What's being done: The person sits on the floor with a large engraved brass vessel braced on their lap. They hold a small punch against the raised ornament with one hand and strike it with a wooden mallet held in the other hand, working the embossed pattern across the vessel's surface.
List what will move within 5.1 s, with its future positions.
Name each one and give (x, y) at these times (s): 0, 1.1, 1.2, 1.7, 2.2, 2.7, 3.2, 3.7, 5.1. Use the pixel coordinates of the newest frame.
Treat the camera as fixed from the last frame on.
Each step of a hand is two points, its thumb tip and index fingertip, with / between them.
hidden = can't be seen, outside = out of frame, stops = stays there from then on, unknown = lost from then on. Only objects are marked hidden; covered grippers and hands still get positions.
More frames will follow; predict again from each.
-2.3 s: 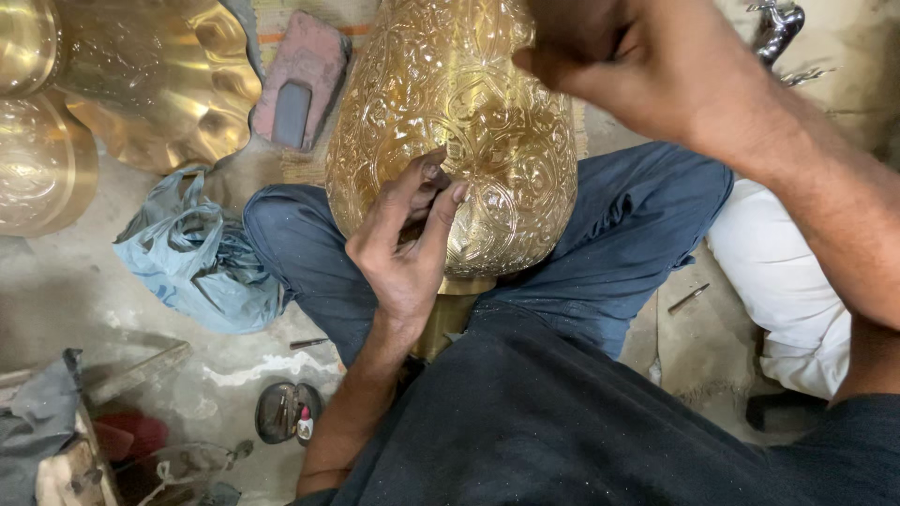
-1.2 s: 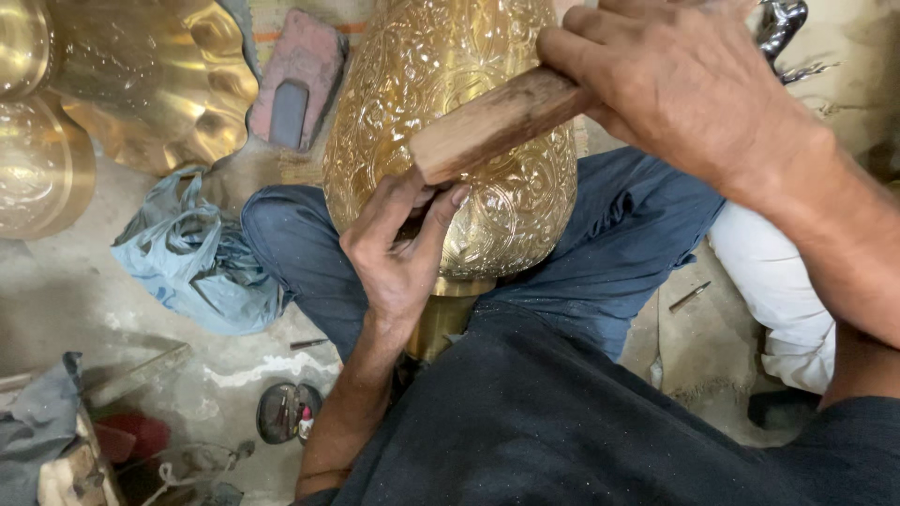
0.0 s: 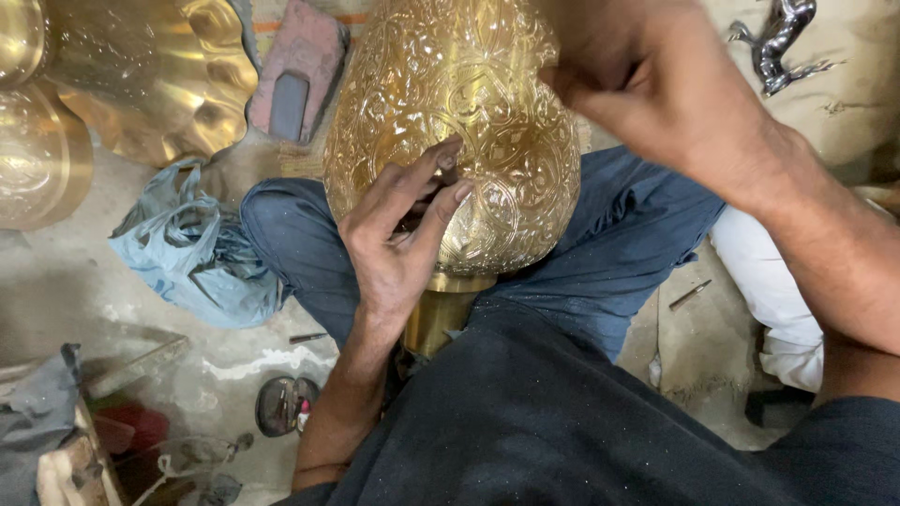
wooden mallet: (591, 35) (539, 110) (550, 76) (551, 96) (541, 118) (590, 36) (561, 111) (565, 123) (565, 148)
small metal punch: (444, 169) (437, 189) (450, 171) (446, 183) (444, 190) (451, 171) (449, 183) (445, 190) (468, 162)
left hand: (464, 195)/(440, 152) (464, 195)/(447, 171) (467, 199)/(446, 150) (467, 194)/(450, 159) (468, 197)/(454, 168) (465, 194)/(452, 155) (464, 197)/(447, 155) (460, 202)/(448, 166) (461, 192)/(470, 154)
right hand: (564, 96)/(587, 100) (591, 105)/(585, 65) (586, 90)/(584, 50) (588, 73)/(598, 52) (584, 97)/(580, 75) (578, 87)/(600, 79) (606, 109)/(605, 77) (602, 118)/(598, 83) (587, 178)/(608, 145)

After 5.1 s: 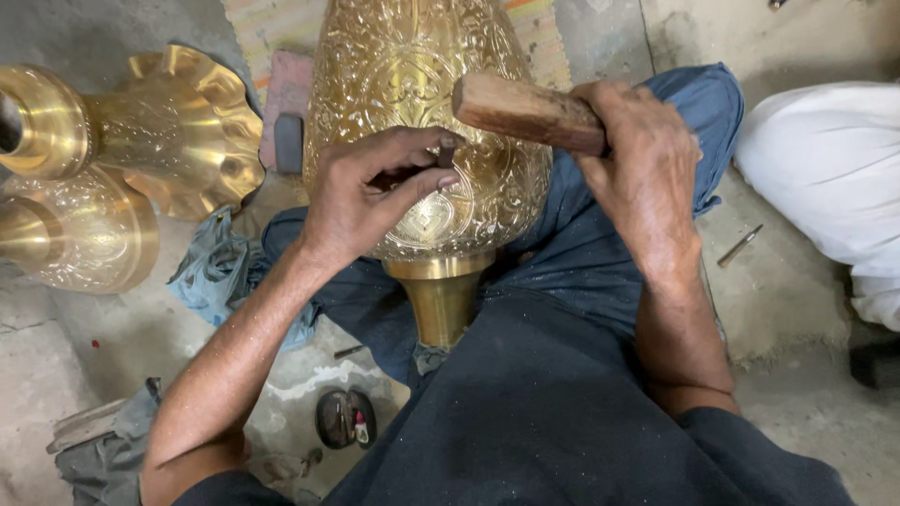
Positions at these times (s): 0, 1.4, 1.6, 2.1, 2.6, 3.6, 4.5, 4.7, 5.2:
wooden mallet: (541, 115) (573, 88) (547, 121) (575, 90) (545, 125) (548, 136) (562, 115) (570, 108) (555, 125)
left hand: (444, 182)/(444, 144) (450, 187)/(449, 146) (449, 185)/(451, 144) (450, 185)/(452, 143) (452, 187)/(454, 150) (454, 186)/(454, 150) (435, 157)/(429, 139) (451, 173)/(450, 147) (453, 187)/(458, 149)
right hand: (575, 140)/(583, 101) (567, 131)/(600, 98) (564, 131)/(585, 105) (558, 134)/(599, 121) (574, 147)/(582, 117) (579, 130)/(587, 117) (587, 142)/(604, 119) (582, 141)/(601, 111) (576, 150)/(591, 109)

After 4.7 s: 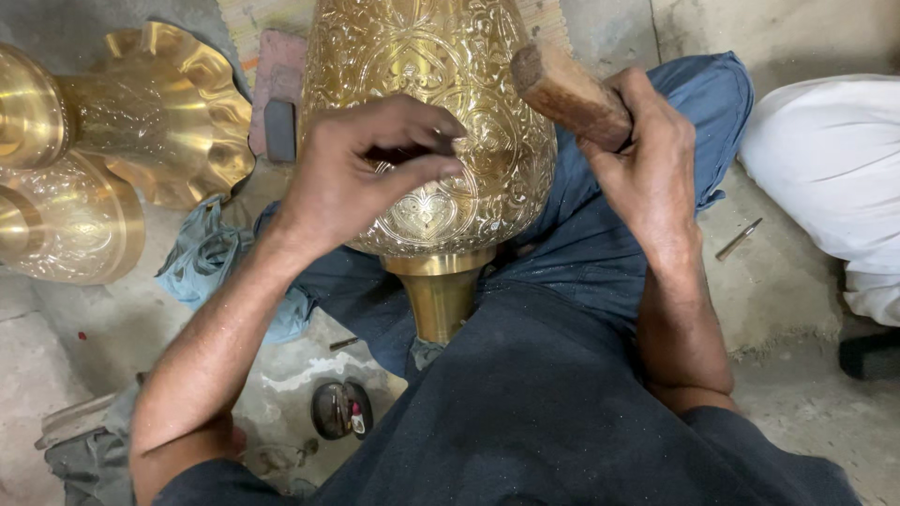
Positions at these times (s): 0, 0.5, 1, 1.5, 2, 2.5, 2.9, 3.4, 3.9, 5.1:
wooden mallet: (574, 98) (559, 117) (650, 67) (598, 97) (552, 135) (581, 117) (751, 94) (700, 78) (597, 122) (682, 112)
small metal punch: (440, 145) (459, 151) (462, 150) (462, 150) (459, 154) (468, 147) (467, 151) (466, 147) (472, 147) (475, 151)
left hand: (451, 166)/(450, 138) (453, 180)/(459, 141) (456, 177)/(457, 140) (454, 179)/(457, 136) (457, 180)/(459, 142) (456, 175)/(466, 136) (456, 184)/(464, 143) (458, 177)/(467, 135) (462, 179)/(474, 134) (465, 182)/(480, 134)
right hand: (585, 133)/(607, 102) (580, 143)/(597, 101) (582, 127)/(591, 132) (597, 119)/(623, 86) (584, 127)/(594, 118) (608, 97)/(620, 94) (654, 91)/(673, 96) (602, 112)/(607, 118) (612, 129)/(631, 98) (602, 130)/(614, 126)

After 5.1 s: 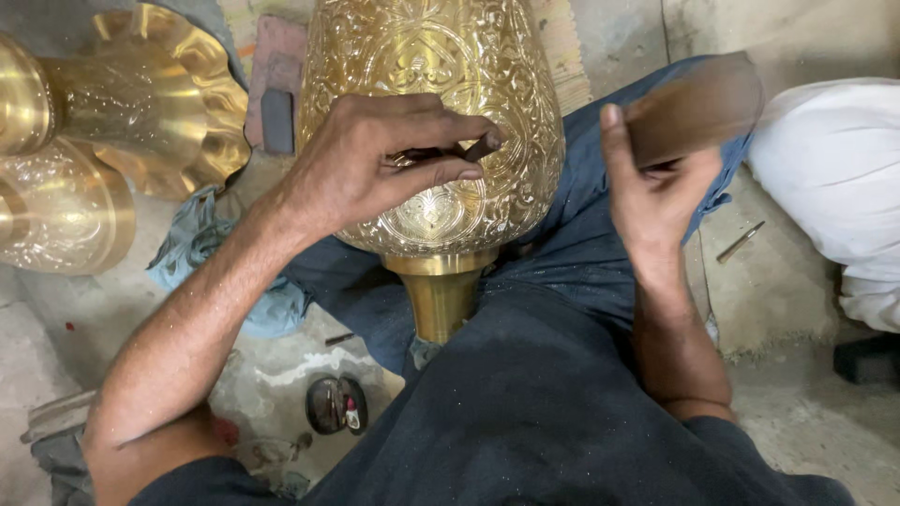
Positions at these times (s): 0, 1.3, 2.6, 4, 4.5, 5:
wooden mallet: (692, 112) (702, 104) (586, 164) (598, 211) (611, 196) (589, 188)
small metal punch: (481, 148) (490, 154) (497, 166) (508, 185) (517, 201) (505, 194)
left hand: (469, 180)/(486, 130) (472, 181)/(498, 140) (478, 189)/(506, 152) (491, 204)/(528, 173) (494, 219)/(530, 197) (473, 212)/(500, 190)
right hand: (609, 129)/(622, 125) (611, 132)/(623, 137) (594, 146)/(612, 131) (617, 141)/(640, 142) (606, 146)/(620, 148) (594, 146)/(617, 143)

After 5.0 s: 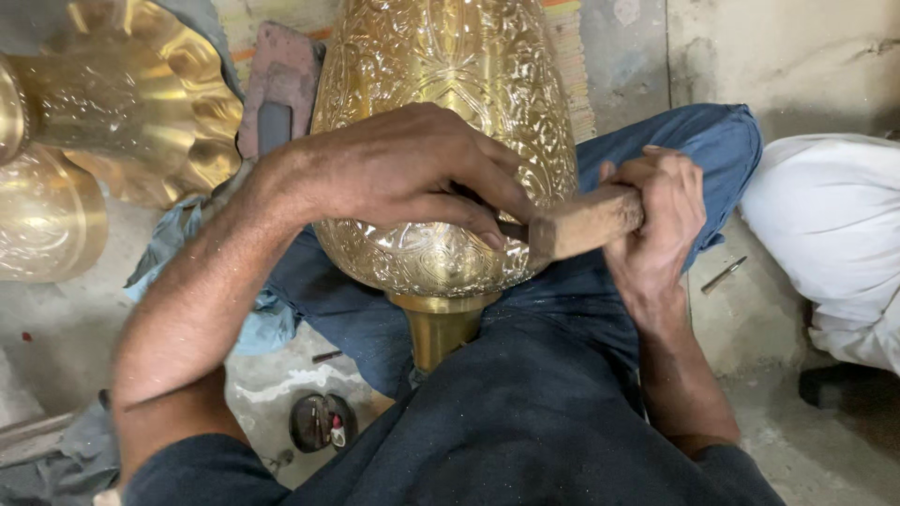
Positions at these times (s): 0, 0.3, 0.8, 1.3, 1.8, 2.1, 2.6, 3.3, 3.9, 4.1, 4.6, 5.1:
wooden mallet: (591, 222) (566, 169) (558, 148) (580, 136) (588, 145) (605, 138) (594, 130) (577, 140) (575, 158) (573, 172) stops
small metal punch: (513, 231) (465, 151) (491, 187) (481, 190) (469, 184) (466, 182) (469, 184) (470, 183) (466, 188) (459, 197) stops
left hand: (482, 248)/(507, 224) (474, 175)/(473, 130) (488, 214)/(493, 180) (483, 215)/(484, 175) (474, 213)/(466, 172) (468, 212)/(464, 169) (472, 216)/(463, 170) (470, 214)/(463, 171) (467, 209)/(462, 170) (468, 216)/(459, 184) stops
right hand: (597, 181)/(621, 182) (596, 195)/(609, 167) (584, 196)/(609, 159) (606, 173)/(624, 133) (617, 162)/(637, 140) (610, 167)/(642, 132) (602, 176)/(635, 144) (605, 166)/(628, 140) (619, 168)/(632, 143) (618, 169)/(623, 150) (608, 173)/(622, 149) (608, 165)/(613, 148)

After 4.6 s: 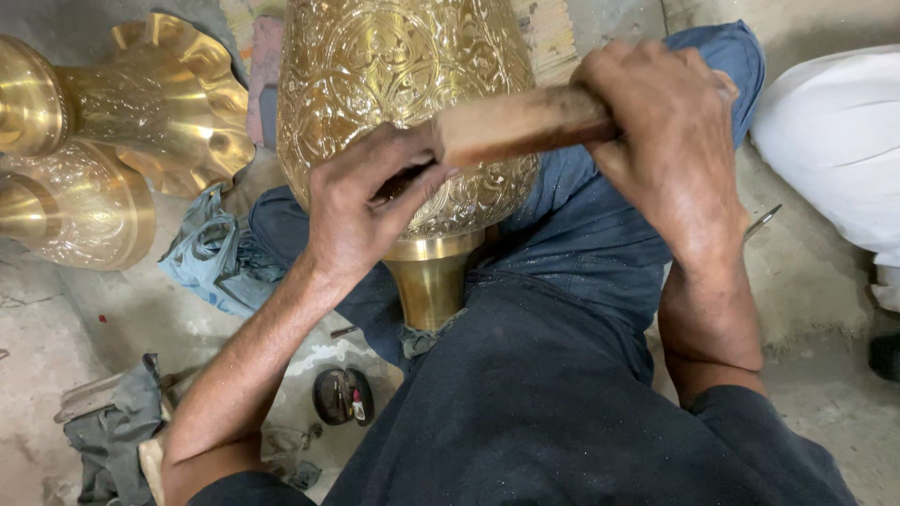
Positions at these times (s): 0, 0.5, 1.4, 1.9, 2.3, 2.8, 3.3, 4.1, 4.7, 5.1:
wooden mallet: (546, 121) (544, 120) (559, 84) (548, 83) (577, 79) (554, 113) (556, 111) (591, 71) (549, 118) (667, 71)
small metal punch: (436, 159) (436, 159) (444, 145) (445, 142) (447, 147) (443, 146) (443, 146) (445, 142) (444, 153) (448, 141)
right hand: (588, 115)/(591, 82) (587, 107)/(583, 83) (574, 99)/(609, 76) (579, 121)/(593, 86) (587, 111)/(613, 80) (598, 123)/(600, 81) (585, 115)/(599, 79) (587, 119)/(619, 65) (589, 131)/(596, 102) (599, 85)/(626, 76)

